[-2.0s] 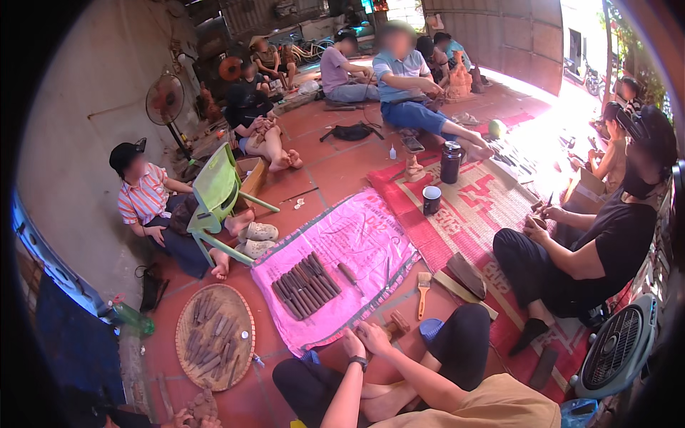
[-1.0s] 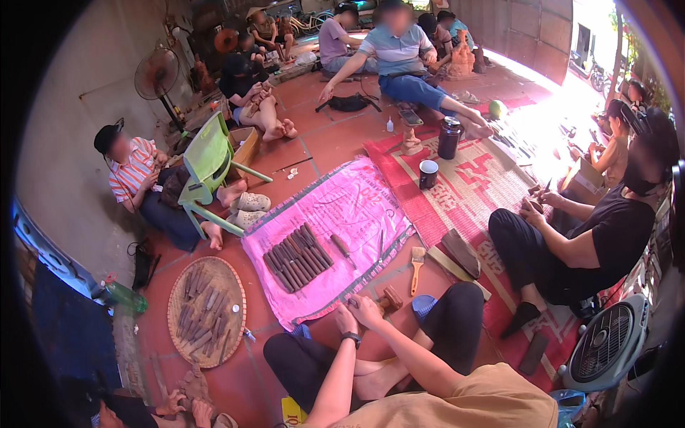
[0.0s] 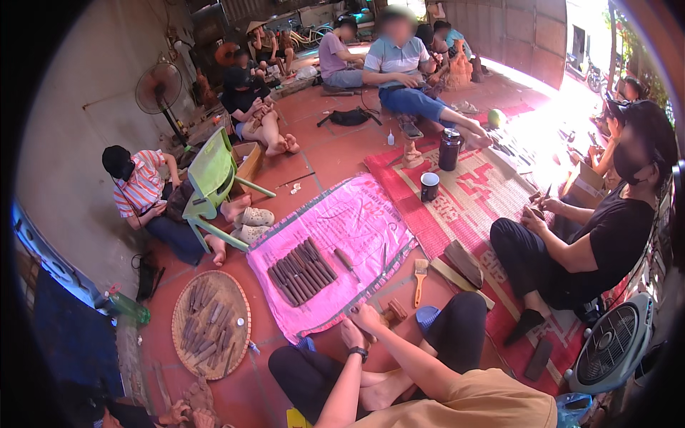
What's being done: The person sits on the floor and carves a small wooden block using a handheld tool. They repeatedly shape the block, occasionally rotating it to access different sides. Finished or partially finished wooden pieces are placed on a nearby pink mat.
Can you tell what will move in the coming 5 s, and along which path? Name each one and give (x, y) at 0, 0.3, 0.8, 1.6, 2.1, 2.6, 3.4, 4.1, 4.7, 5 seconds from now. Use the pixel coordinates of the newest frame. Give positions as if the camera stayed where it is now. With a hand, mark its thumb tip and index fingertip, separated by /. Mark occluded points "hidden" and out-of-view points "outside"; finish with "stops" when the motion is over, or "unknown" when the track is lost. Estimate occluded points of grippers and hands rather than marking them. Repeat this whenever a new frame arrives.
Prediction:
small dark hand tool: (354, 310) (356, 311) (359, 314) (355, 311) (354, 310) (352, 311) (358, 317) (356, 312) (377, 302) (387, 322)
right hand: (351, 314)/(353, 310) (353, 313)/(356, 310) (355, 318)/(360, 316) (353, 316)/(356, 312) (351, 315)/(357, 309) (350, 316)/(355, 311) (357, 321)/(357, 314) (356, 315)/(358, 310) (374, 305)/(371, 303) (388, 322)/(385, 321)

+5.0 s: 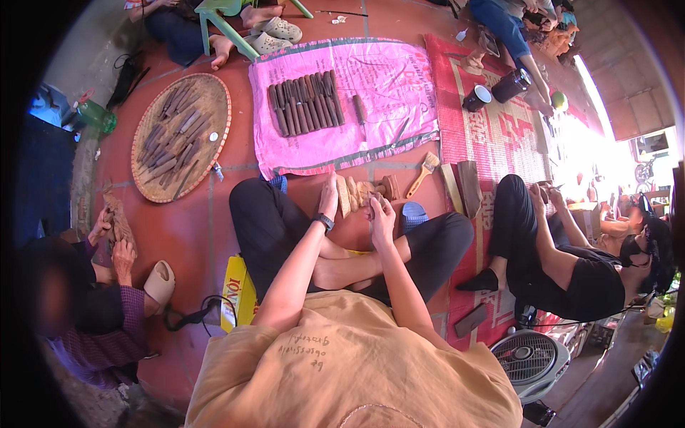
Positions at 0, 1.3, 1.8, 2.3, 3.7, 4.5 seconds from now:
small dark hand tool: (374, 198) (345, 191) (344, 188) (341, 185) (341, 175) (342, 184)
right hand: (375, 198)/(371, 195) (344, 194)/(348, 186) (340, 190)/(344, 183) (336, 185)/(341, 179) (336, 175)/(340, 172) (339, 185)/(342, 183)

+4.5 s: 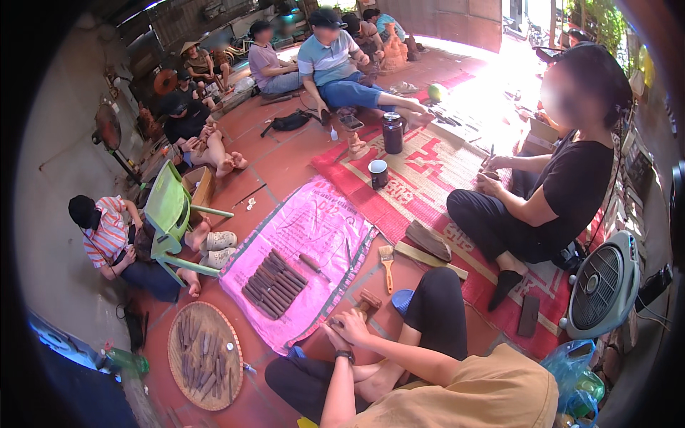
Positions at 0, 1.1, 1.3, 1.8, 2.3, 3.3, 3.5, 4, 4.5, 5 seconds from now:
left hand: (321, 323)/(339, 317) (325, 318)/(340, 307) (318, 323)/(333, 315) (313, 324)/(331, 316) (321, 323)/(335, 322) (343, 315)/(340, 316) (343, 313)/(340, 315) (351, 323)/(340, 317) (353, 323)/(346, 320) (353, 331)/(345, 327)

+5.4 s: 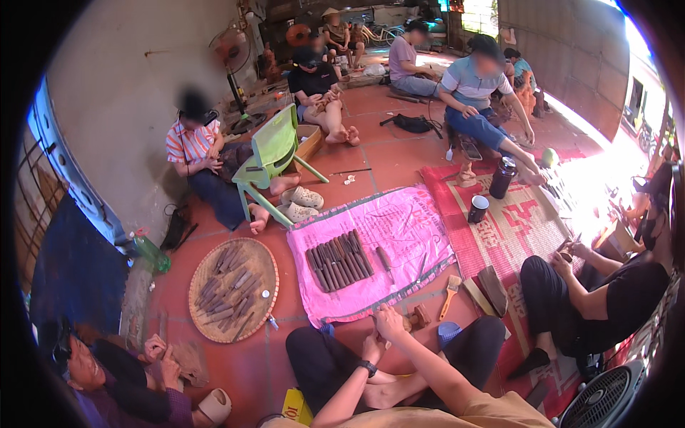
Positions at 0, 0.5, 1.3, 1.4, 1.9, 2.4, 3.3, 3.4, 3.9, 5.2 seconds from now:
left hand: (384, 335)/(381, 332) (377, 331)/(376, 324) (376, 323)/(372, 316) (374, 322)/(371, 316) (379, 329)/(376, 318) (380, 330)/(378, 319) (392, 329)/(386, 314) (392, 326)/(384, 313) (398, 329)/(388, 316) (372, 325)/(370, 318)
right hand: (377, 320)/(377, 319) (369, 318)/(370, 317) (366, 321)/(368, 318) (365, 322)/(367, 320) (369, 322)/(372, 320) (376, 322)/(372, 317) (385, 319)/(378, 313) (385, 317)/(379, 312) (392, 319)/(387, 314) (378, 332)/(376, 325)

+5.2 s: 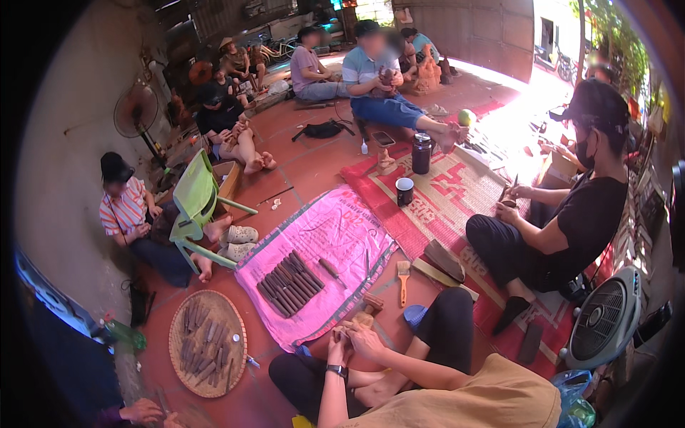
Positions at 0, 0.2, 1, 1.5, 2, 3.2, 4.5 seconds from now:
small dark hand tool: (346, 331) (342, 329) (344, 334) (352, 335) (360, 333) hidden hidden
right hand: (350, 338)/(346, 332) (346, 336)/(341, 329) (356, 339)/(348, 333) (364, 340)/(355, 333) (370, 340)/(361, 333) stops

